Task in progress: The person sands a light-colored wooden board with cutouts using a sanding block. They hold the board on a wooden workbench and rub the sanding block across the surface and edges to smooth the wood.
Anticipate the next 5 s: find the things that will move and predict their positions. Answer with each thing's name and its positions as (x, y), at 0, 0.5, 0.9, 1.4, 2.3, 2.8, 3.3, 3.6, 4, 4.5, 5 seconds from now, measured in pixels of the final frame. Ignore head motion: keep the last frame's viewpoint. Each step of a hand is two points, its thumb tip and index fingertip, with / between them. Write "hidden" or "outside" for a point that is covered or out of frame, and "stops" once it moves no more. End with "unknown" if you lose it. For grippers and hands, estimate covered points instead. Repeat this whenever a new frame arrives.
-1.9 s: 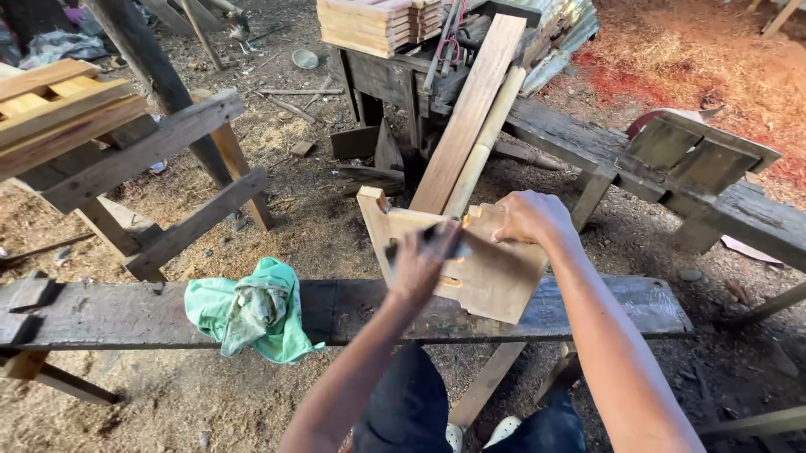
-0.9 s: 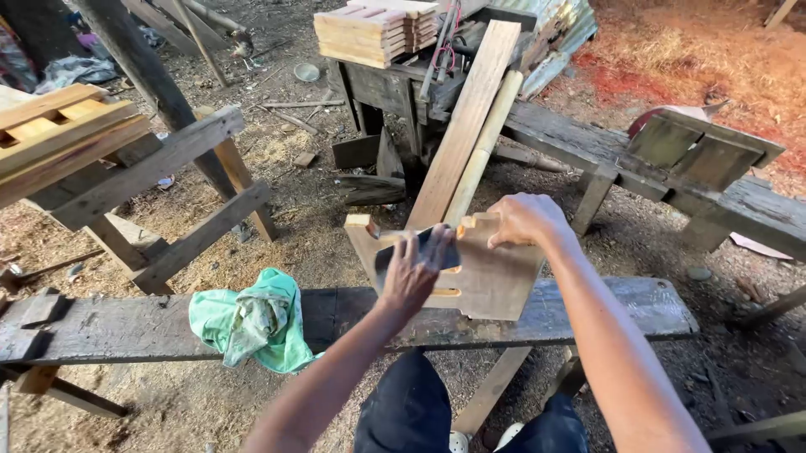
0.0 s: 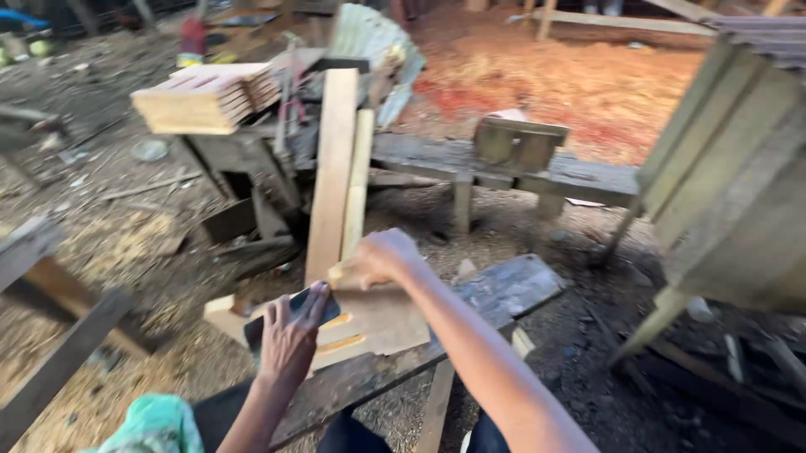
left hand: (302, 321)/(322, 279) (293, 309)/(319, 277) (298, 308)/(325, 279) (303, 315)/(320, 289) (315, 316)/(321, 280) (304, 316)/(322, 287) (304, 316)/(320, 287) (312, 314)/(329, 285) (316, 315)/(328, 284) (296, 323)/(311, 287) (305, 320)/(307, 291)

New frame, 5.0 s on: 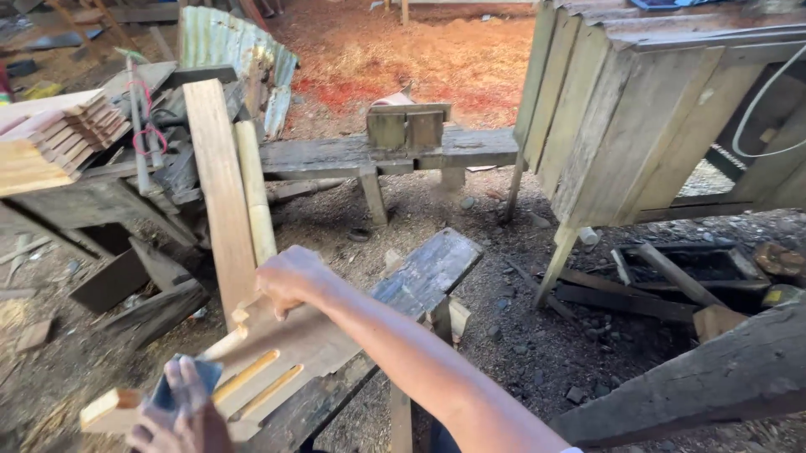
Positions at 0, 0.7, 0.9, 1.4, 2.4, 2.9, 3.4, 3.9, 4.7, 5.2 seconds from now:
light wooden board with slots and cutouts: (242, 374) (255, 365) (254, 369) (257, 373) (254, 358) (258, 360) (248, 355) (246, 357) (251, 355) (245, 350)
dark sanding block: (180, 390) (159, 435) (162, 439) (160, 427) (244, 444) (250, 357) (220, 352) (207, 346) (178, 367) (227, 345)
left hand: (212, 384)/(203, 351) (178, 417)/(161, 387) (177, 415)/(157, 385) (177, 400)/(176, 380) (267, 438)/(243, 397) (250, 364)/(233, 325) (238, 355)/(211, 317) (225, 351)/(191, 324) (195, 365)/(165, 335) (221, 344)/(194, 324)
right hand: (287, 321)/(279, 296) (285, 331)/(268, 297) (287, 333)/(268, 301) (288, 331)/(271, 302) (280, 313)/(264, 282) (280, 314)/(274, 283) (276, 313)/(280, 285) (276, 311)/(276, 288) (270, 317)/(271, 287) (268, 311)/(270, 284)

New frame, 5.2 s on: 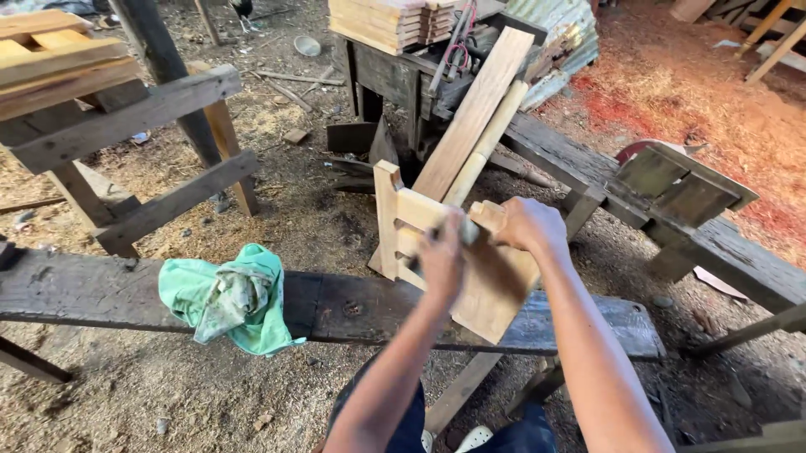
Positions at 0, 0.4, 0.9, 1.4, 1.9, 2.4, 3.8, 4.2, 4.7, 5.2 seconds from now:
light wooden board with slots and cutouts: (453, 254) (451, 250) (452, 254) (446, 262) (443, 264) stops
dark sanding block: (441, 239) (418, 228) (373, 252) (387, 276) (389, 281) (371, 281) (408, 282) (407, 279) (416, 290) (405, 283)
left hand: (438, 234)/(435, 207) (425, 224)/(423, 193) (388, 254)/(393, 222) (402, 279)/(404, 251) (408, 276)/(416, 256) (390, 274)/(399, 255) (419, 268)/(422, 255) (425, 271)/(414, 255) (421, 281)/(428, 259) (419, 286)/(425, 261)

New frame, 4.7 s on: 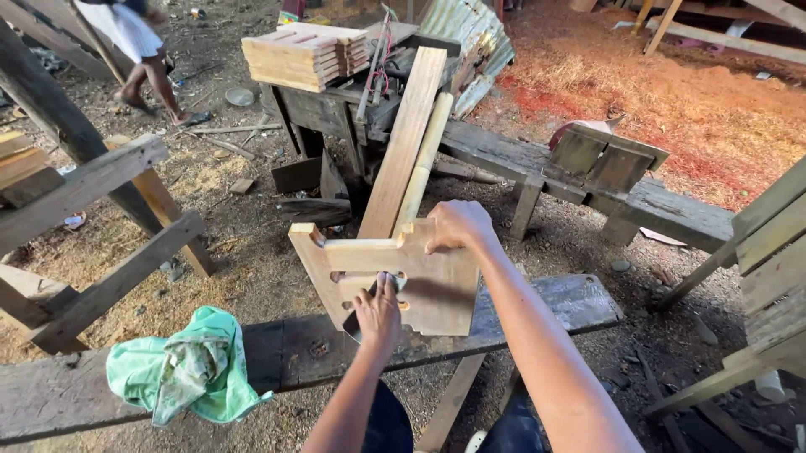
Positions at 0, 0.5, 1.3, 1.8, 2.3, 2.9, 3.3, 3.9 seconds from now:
dark sanding block: (370, 306) (359, 301) (359, 301) (327, 299) (368, 305) (350, 308) (380, 305) (349, 294)
left hand: (374, 295)/(376, 273) (372, 301)/(373, 275) (366, 302)/(373, 280) (351, 291)/(349, 276) (373, 299)/(373, 282) (363, 312)/(372, 277) (387, 312)/(388, 279) (367, 301)/(389, 279)

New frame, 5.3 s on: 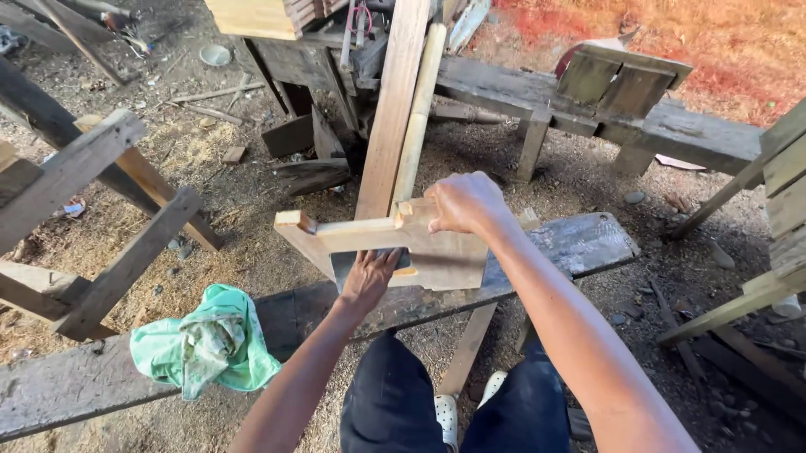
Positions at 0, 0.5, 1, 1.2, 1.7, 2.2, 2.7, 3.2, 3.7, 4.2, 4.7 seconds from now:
right hand: (433, 233)/(431, 199) (433, 231)/(428, 194) (433, 229)/(428, 190) stops

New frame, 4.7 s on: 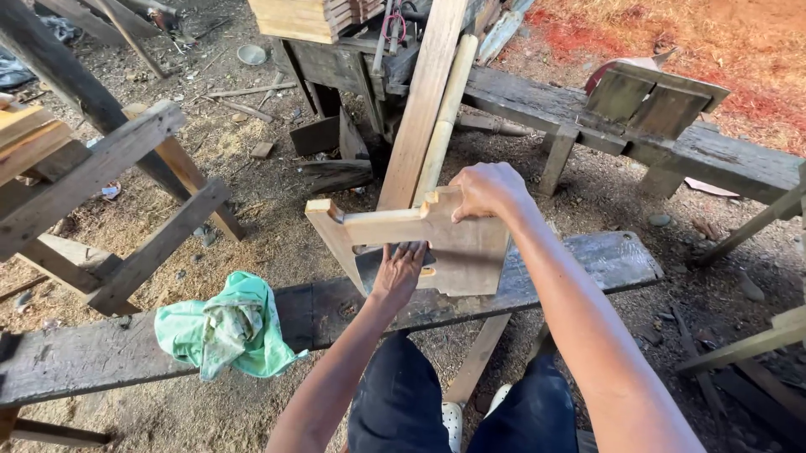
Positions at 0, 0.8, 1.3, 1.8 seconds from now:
dark sanding block: (393, 263) (382, 289) (347, 285) (381, 281)
left hand: (410, 270)/(423, 241) (387, 280)/(387, 249) (366, 288)/(371, 254) (382, 291)/(391, 255)

